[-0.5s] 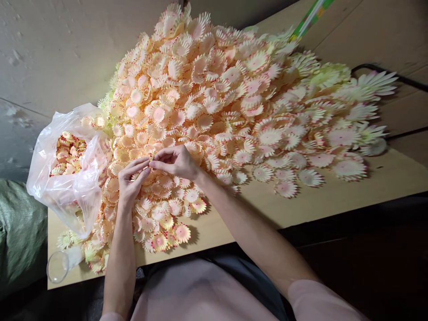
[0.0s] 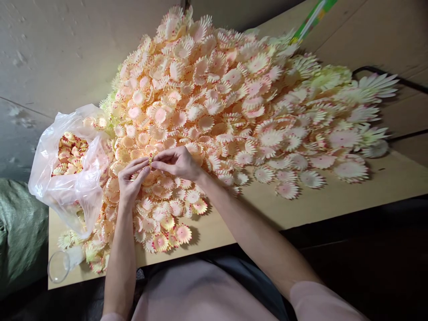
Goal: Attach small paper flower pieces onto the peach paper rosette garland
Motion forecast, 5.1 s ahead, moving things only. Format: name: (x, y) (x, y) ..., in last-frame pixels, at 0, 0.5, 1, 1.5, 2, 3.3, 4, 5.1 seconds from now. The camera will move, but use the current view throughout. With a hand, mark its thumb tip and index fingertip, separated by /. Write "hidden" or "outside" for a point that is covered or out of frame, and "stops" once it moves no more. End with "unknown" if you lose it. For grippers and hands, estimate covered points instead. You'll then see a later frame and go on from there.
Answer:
small peach paper flower piece: (151, 162) (152, 163) (152, 163) (154, 163) (152, 163) (144, 163) (153, 161) (135, 174)
left hand: (149, 169)/(150, 163) (151, 170)/(151, 163) (152, 170)/(152, 161) (153, 170)/(153, 163) (152, 171)/(154, 162) (142, 162)/(141, 165) (151, 167)/(150, 166) (130, 162)/(130, 171)
right hand: (152, 168)/(151, 166) (151, 169)/(152, 166) (153, 166)/(152, 166) (153, 166)/(155, 167) (151, 170)/(151, 167) (164, 170)/(168, 171) (155, 160)/(157, 170) (156, 160)/(160, 160)

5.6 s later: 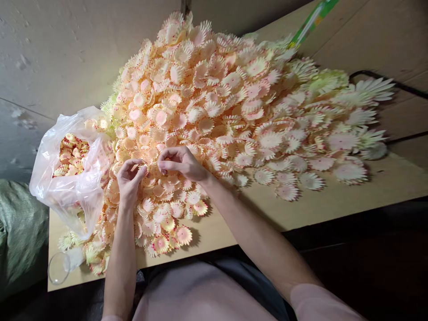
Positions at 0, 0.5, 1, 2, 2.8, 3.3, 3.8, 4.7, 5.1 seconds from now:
small peach paper flower piece: (142, 168) (150, 168) (150, 167) (150, 168) (151, 168) (151, 168) (152, 164) (151, 172) (152, 174)
left hand: (146, 169)/(140, 164) (150, 169)/(145, 166) (150, 168)/(146, 169) (150, 168)/(144, 171) (151, 171)/(149, 172) (150, 171)/(148, 171) (143, 167)/(142, 170) (149, 173)/(148, 173) (150, 175)/(150, 176)
right hand: (159, 167)/(161, 168) (152, 180)/(153, 174) (153, 174)/(152, 173) (153, 176)/(151, 173) (154, 177)/(153, 177) (155, 174)/(155, 173) (164, 165)/(169, 168) (153, 183)/(155, 175) (153, 185)/(157, 177)

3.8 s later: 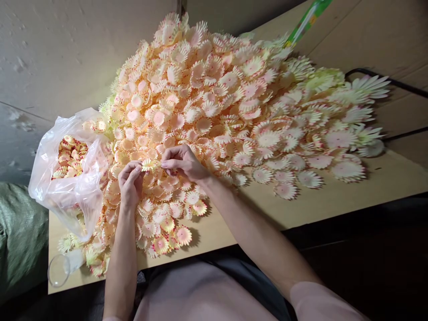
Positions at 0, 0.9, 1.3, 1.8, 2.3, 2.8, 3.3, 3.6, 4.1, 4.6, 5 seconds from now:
small peach paper flower piece: (150, 165) (150, 173) (151, 175) (151, 174) (150, 171) (148, 170) (150, 170) (152, 164) (133, 170) (152, 170) (152, 168)
left hand: (141, 168)/(141, 171) (148, 174)/(147, 174) (148, 176)/(149, 177) (150, 177)/(150, 177) (148, 173)/(148, 176) (144, 170)/(144, 173) (144, 170)/(145, 171) (140, 168)/(141, 170) (129, 167)/(132, 169) (147, 171)/(148, 175) (148, 169)/(145, 170)
right hand: (162, 166)/(167, 169) (152, 184)/(154, 176) (152, 186)/(155, 178) (152, 184)/(155, 178) (152, 180)/(154, 179) (152, 177)/(150, 174) (155, 173)/(157, 174) (163, 162)/(167, 166) (175, 151)/(181, 154) (156, 173)/(162, 173) (155, 173)/(159, 173)

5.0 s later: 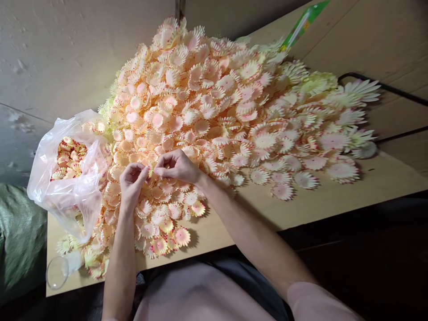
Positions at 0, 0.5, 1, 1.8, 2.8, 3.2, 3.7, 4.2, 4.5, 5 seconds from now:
small peach paper flower piece: (150, 169) (149, 171) (146, 162) (132, 167) (149, 165) (150, 167) (147, 165) (146, 166) (145, 166) (118, 166)
left hand: (147, 170)/(144, 171) (144, 170)/(142, 173) (136, 168)/(134, 172) (134, 165)/(125, 166) (145, 167)/(145, 169) (149, 170)/(149, 173) (144, 167)/(146, 171) (144, 167)/(145, 171) (139, 167)/(142, 170) (116, 165)/(119, 171)
right hand: (154, 174)/(158, 174) (154, 172)/(157, 172) (161, 155)/(166, 159) (153, 168)/(157, 167) (153, 171)/(156, 171) (155, 174)/(157, 174) (154, 172)/(157, 173) (150, 170)/(152, 171) (150, 170)/(151, 170) (164, 138)/(166, 144)

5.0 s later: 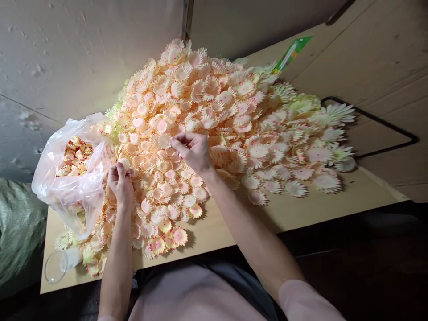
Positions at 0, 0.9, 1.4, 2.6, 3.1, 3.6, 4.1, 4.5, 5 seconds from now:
small peach paper flower piece: (124, 165) (145, 167) (145, 165) (151, 169) (152, 170) (150, 169) (148, 168) stops
left hand: (122, 164)/(124, 170) (143, 171)/(143, 169) (148, 174)/(141, 167) (152, 177)/(146, 169) (152, 179)/(147, 172) (151, 177)/(146, 172) (150, 176)/(141, 167) (149, 172)/(147, 166) (144, 169)/(144, 168)
right hand: (169, 142)/(170, 147) (146, 170)/(149, 164) (150, 163)/(150, 167) (153, 166)/(153, 172) (153, 167)/(153, 173) (152, 168)/(153, 174) (153, 168)/(151, 173) (151, 166)/(149, 168) (150, 166)/(150, 168)

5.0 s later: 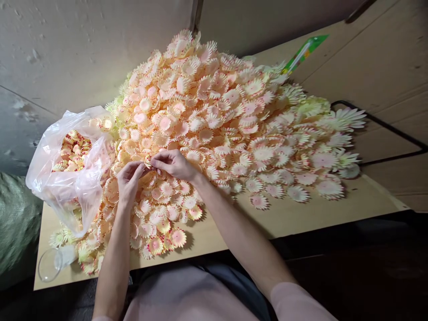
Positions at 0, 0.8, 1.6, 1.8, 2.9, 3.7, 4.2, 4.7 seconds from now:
right hand: (150, 164)/(150, 167) (159, 148)/(159, 154) (152, 156)/(152, 161) (150, 161)/(151, 163) (152, 156)/(153, 157) (153, 168)/(151, 167) (153, 170)/(151, 169) (154, 181)/(150, 170)

